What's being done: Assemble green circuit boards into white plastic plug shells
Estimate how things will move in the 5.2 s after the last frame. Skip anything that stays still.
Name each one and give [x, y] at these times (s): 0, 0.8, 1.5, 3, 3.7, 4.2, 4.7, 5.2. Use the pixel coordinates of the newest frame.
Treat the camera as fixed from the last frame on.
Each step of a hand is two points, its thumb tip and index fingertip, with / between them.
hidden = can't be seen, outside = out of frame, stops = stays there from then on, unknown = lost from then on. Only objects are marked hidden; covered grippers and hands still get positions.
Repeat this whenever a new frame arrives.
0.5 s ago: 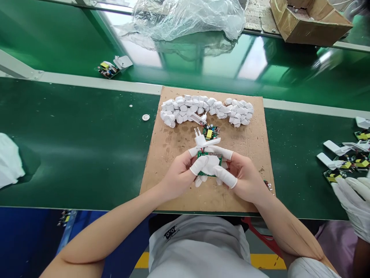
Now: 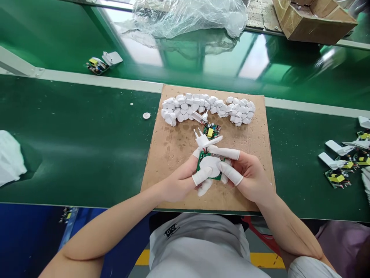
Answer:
left hand: [212, 167]/[219, 147] [209, 162]/[222, 150] [209, 164]/[221, 151] [209, 161]/[214, 168] [218, 170]/[220, 158] [212, 164]/[223, 146] [212, 163]/[225, 145] [211, 166]/[224, 158]
right hand: [213, 165]/[207, 150] [211, 172]/[201, 152] [212, 169]/[201, 156] [207, 173]/[198, 162] [215, 162]/[200, 159] [217, 164]/[202, 154] [215, 170]/[205, 153] [208, 173]/[202, 162]

